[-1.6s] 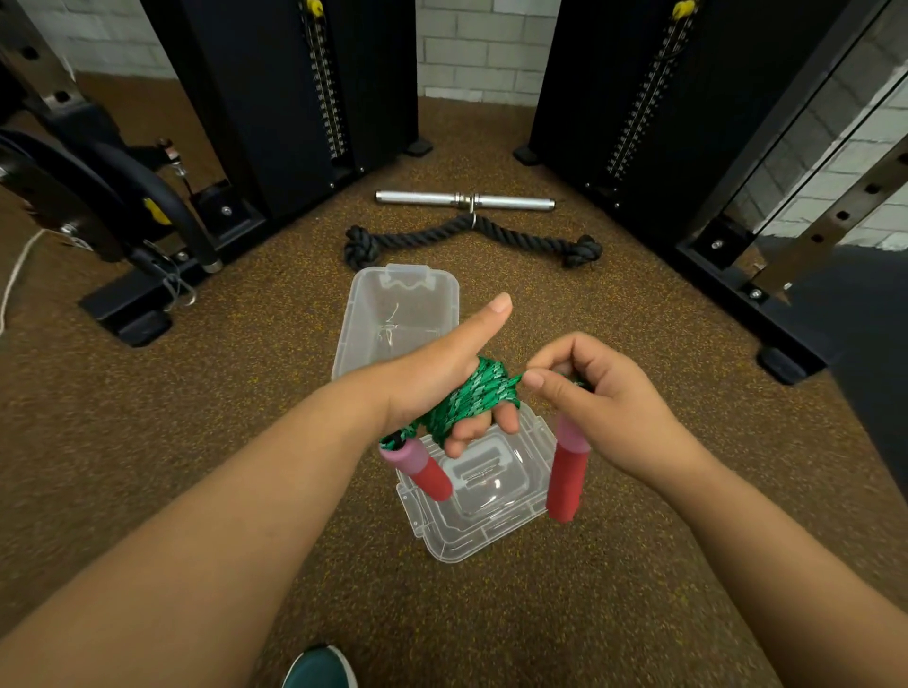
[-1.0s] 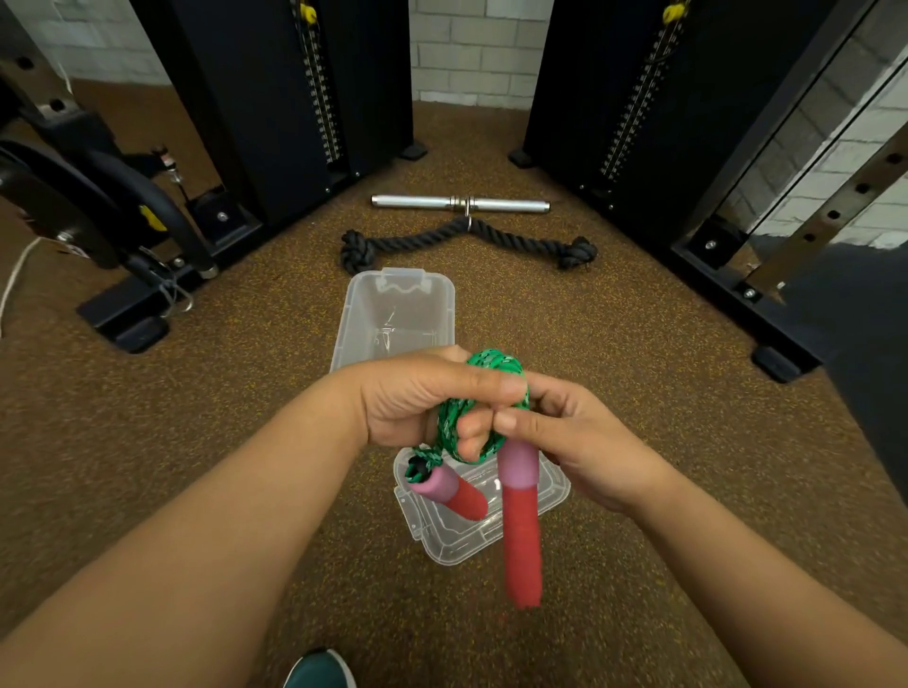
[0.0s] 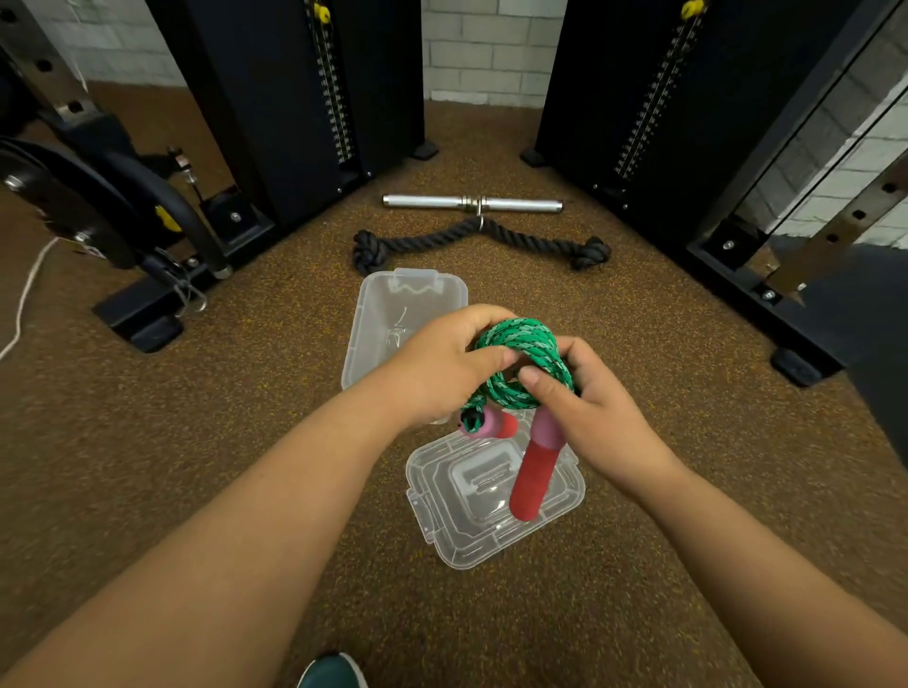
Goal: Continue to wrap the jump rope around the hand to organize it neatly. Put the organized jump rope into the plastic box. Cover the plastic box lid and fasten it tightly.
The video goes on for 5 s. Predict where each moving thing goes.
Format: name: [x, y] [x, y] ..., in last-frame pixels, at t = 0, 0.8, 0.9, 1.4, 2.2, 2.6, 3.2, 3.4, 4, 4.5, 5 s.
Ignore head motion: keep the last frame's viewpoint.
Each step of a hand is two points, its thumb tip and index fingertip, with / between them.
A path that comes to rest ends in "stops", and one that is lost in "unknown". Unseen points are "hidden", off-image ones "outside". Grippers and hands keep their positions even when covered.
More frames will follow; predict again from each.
green jump rope with red and pink handles: [519, 390] [443, 311] [438, 302] [416, 297] [424, 349] [424, 349] [407, 353] stops
clear plastic lid with handle: [492, 485] [492, 485] [492, 485] [492, 485] [492, 485] [492, 485] [492, 485] [492, 485] [497, 483] [495, 472] [505, 462]
left hand: [513, 352]/[528, 326] [431, 265]/[442, 247] [425, 257]/[435, 240] [405, 273]/[408, 258] [415, 331]/[406, 322] [406, 332]/[406, 321] [412, 498]/[437, 491] [396, 489]/[396, 461] [418, 481]/[410, 471] [419, 460]/[419, 458] [448, 516]/[442, 474]
right hand: [521, 371]/[521, 358] [421, 387]/[425, 361] [414, 370]/[421, 347] [400, 337]/[417, 325] [406, 364]/[441, 359] [401, 365]/[431, 361] [468, 476]/[468, 452] [476, 569]/[476, 513] [486, 549]/[473, 493] [491, 544]/[476, 520] [575, 434]/[554, 434]

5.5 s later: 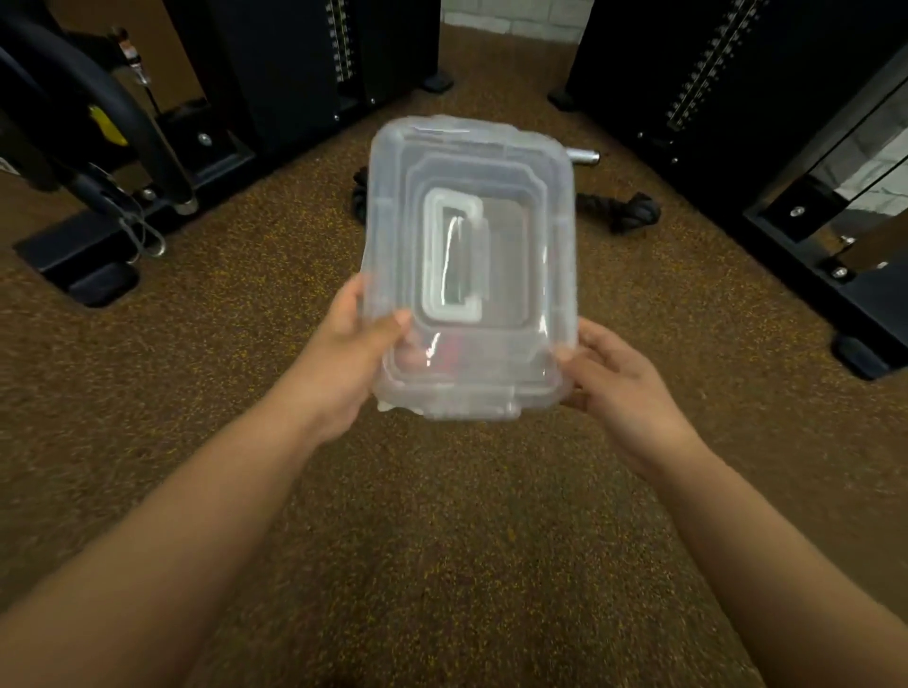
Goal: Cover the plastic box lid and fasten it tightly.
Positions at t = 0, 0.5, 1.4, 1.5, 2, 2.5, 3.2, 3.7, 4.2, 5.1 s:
clear plastic lid with handle: [472, 265] [429, 274] [439, 318] [442, 326] [445, 328] [447, 329] [447, 328] [444, 329] [444, 330] [445, 341]
left hand: [410, 318]/[403, 271] [371, 282]/[374, 274] [374, 328]/[375, 327] [377, 336]/[378, 334] [377, 335]/[359, 301] [423, 440]/[420, 330] [425, 434]/[420, 333] [424, 433]/[421, 336] [407, 314]/[399, 271] [449, 231]/[433, 233]
right hand: [556, 352]/[551, 319] [493, 318]/[476, 318] [501, 373]/[498, 353] [505, 381]/[505, 361] [444, 469]/[468, 366] [457, 435]/[471, 371] [465, 427]/[473, 374] [461, 422]/[470, 371] [413, 343]/[423, 302] [410, 345]/[422, 314]

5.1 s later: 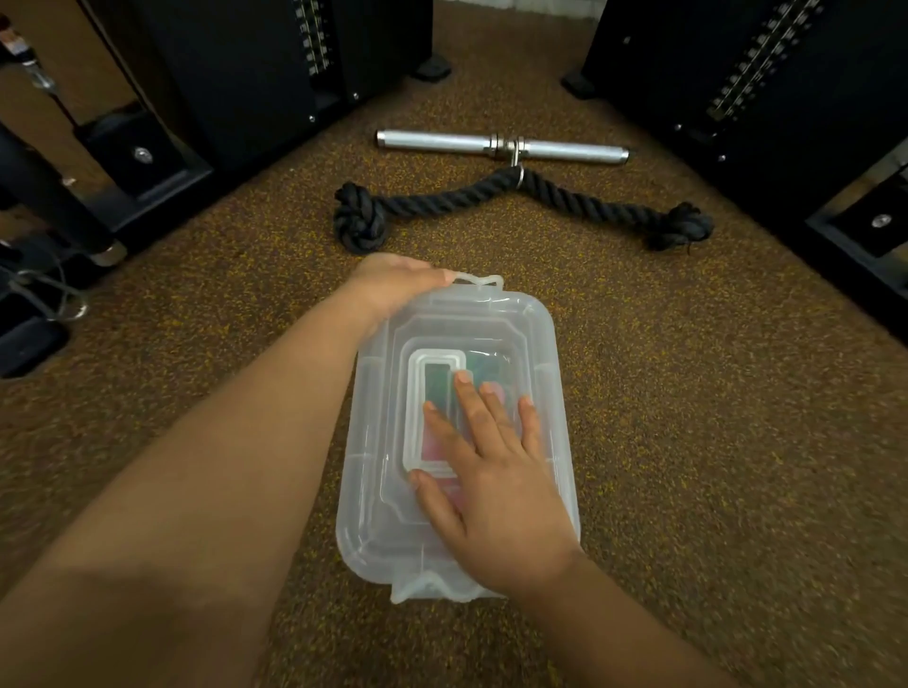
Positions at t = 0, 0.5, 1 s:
left hand: [459, 278]/[437, 274] [470, 303]/[452, 267] [449, 298]/[430, 259]

